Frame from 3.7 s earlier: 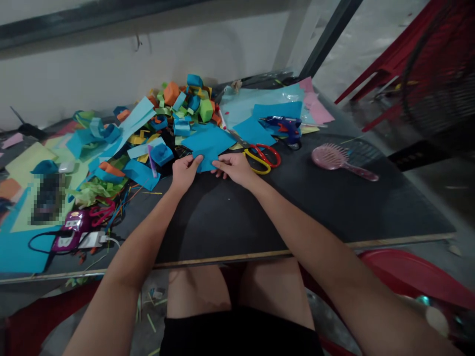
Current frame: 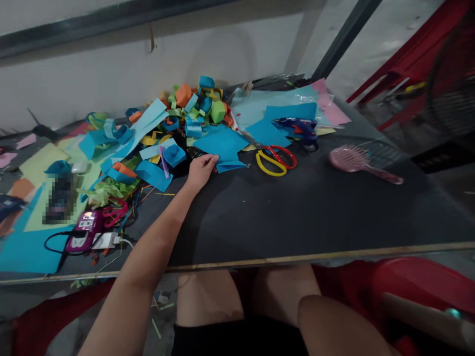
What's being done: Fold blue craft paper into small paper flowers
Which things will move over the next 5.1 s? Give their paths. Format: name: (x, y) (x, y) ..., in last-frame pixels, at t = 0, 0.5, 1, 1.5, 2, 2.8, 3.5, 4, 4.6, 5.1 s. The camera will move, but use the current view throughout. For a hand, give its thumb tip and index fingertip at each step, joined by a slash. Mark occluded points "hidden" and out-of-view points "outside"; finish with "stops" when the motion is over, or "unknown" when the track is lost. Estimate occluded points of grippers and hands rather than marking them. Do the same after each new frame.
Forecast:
small folded blue paper: (229, 162) (229, 162) (219, 165) (223, 162) (223, 149) (217, 150) (222, 174) (225, 168) stops

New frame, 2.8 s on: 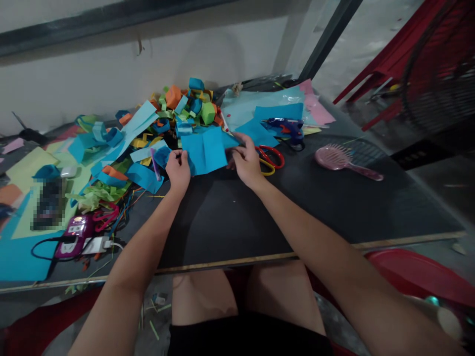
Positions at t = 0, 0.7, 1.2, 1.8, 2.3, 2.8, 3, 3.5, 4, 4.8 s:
small folded blue paper: (206, 151) (212, 175) (215, 169) stops
left hand: (185, 150)/(185, 156) (196, 163)/(196, 162) (202, 174)/(212, 174) (203, 177)/(214, 174) (204, 184)/(216, 180) (229, 198)/(213, 179) (228, 197)/(210, 179) (225, 195)/(207, 179) stops
right hand: (230, 148)/(233, 131) (227, 187)/(224, 190) (220, 176)/(223, 179) (215, 172)/(225, 175) (219, 173)/(217, 159) (219, 173)/(217, 154) (219, 173)/(217, 156) (220, 173)/(217, 159) (217, 174)/(217, 162) (222, 178)/(229, 153)

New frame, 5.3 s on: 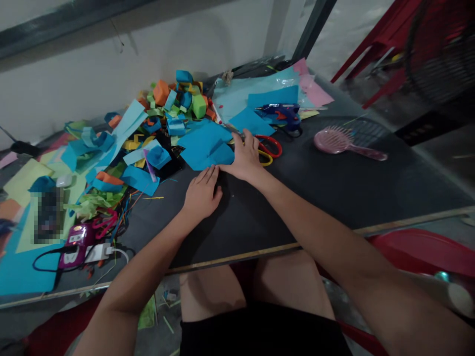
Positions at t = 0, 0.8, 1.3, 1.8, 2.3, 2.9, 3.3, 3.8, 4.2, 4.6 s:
small folded blue paper: (207, 153) (209, 162) stops
left hand: (218, 186)/(218, 167) (206, 173)/(209, 165) (210, 178)/(212, 167) (210, 180)/(212, 168) (217, 189)/(217, 173) (206, 181)/(212, 176) (206, 176)/(207, 176) (211, 179)/(205, 174) (208, 174)/(207, 174) (208, 180)/(211, 178)
right hand: (217, 166)/(229, 135) (216, 169)/(209, 161) (216, 169)/(209, 158) (216, 169)/(208, 160) (219, 168)/(209, 165) (219, 165)/(208, 163) (226, 182)/(215, 165) (222, 173)/(217, 169) (221, 176)/(214, 168) (222, 166)/(216, 169)

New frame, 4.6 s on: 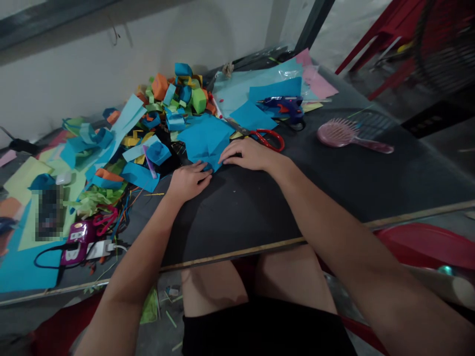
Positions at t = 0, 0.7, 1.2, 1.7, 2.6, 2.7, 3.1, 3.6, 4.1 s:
right hand: (223, 161)/(216, 164) (212, 159)/(205, 143) (211, 158)/(206, 151) (209, 158)/(206, 146) (208, 157)/(209, 152) (210, 152)/(210, 149) (217, 156)/(220, 154) (216, 160)/(215, 159) (214, 159)/(214, 157)

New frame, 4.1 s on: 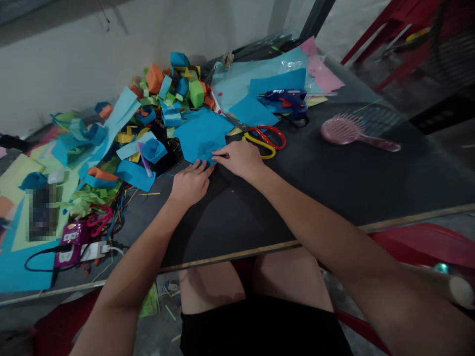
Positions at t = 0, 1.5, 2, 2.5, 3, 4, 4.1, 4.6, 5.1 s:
small folded blue paper: (203, 149) (208, 156) (213, 159) stops
left hand: (205, 177)/(213, 166) (208, 172)/(203, 173) (197, 165)/(206, 167) (205, 180)/(217, 176) (207, 181)/(218, 175) (208, 182)/(220, 176) (209, 183)/(220, 175) (212, 179)/(218, 173) (212, 178)/(216, 177)

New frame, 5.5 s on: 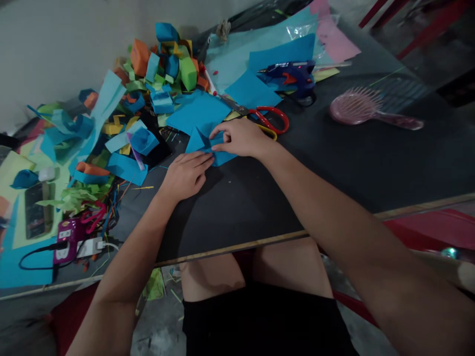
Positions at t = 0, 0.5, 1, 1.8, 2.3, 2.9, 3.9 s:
left hand: (203, 171)/(215, 159) (204, 175)/(212, 166) (207, 174)/(212, 167) (196, 179)/(214, 167) (196, 174)/(214, 166) (220, 180)/(211, 160) (203, 172)/(193, 161)
right hand: (211, 148)/(211, 141) (208, 149)/(211, 141) (210, 150)/(212, 141) (210, 150)/(212, 141) (212, 165)/(209, 144) stops

